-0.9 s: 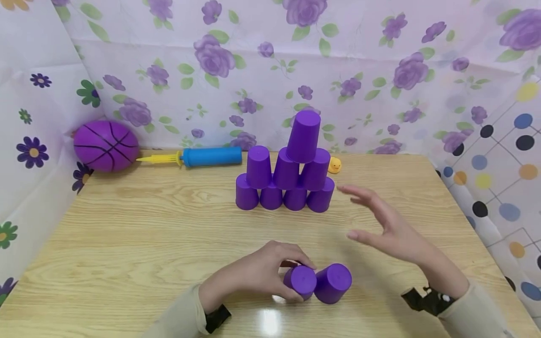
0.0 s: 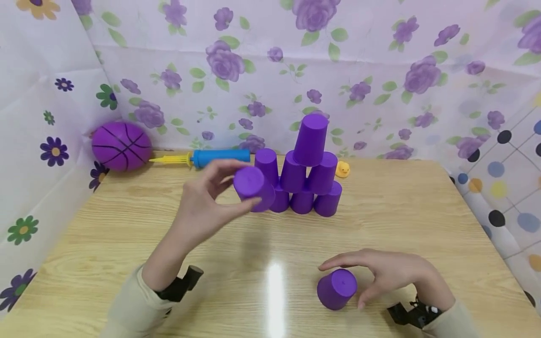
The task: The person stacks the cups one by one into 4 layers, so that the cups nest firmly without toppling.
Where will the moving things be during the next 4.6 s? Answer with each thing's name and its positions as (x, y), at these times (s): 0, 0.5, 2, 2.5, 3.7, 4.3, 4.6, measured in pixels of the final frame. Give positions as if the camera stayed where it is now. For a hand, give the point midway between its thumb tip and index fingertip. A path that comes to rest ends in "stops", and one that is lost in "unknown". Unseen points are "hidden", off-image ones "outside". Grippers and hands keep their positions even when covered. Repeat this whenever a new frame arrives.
purple plastic cup: (254, 189) (257, 143) (279, 138) stops
purple plastic cup: (337, 289) (337, 289) (335, 287) (335, 286) (322, 257) (331, 168) (326, 126)
left hand: (249, 185) (251, 133) (277, 124) stops
right hand: (334, 282) (338, 278) (334, 284) (334, 283) (316, 256) (329, 165) (321, 113)

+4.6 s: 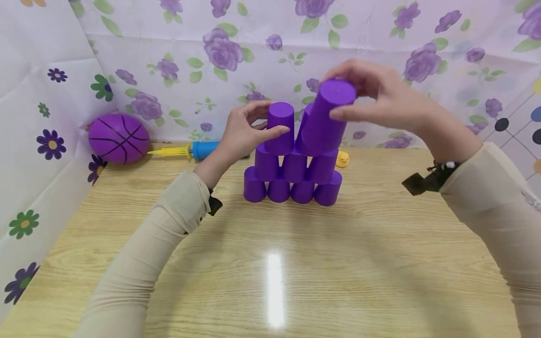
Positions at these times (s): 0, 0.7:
purple plastic cup: (328, 116) (303, 83)
right hand: (323, 103) (297, 65)

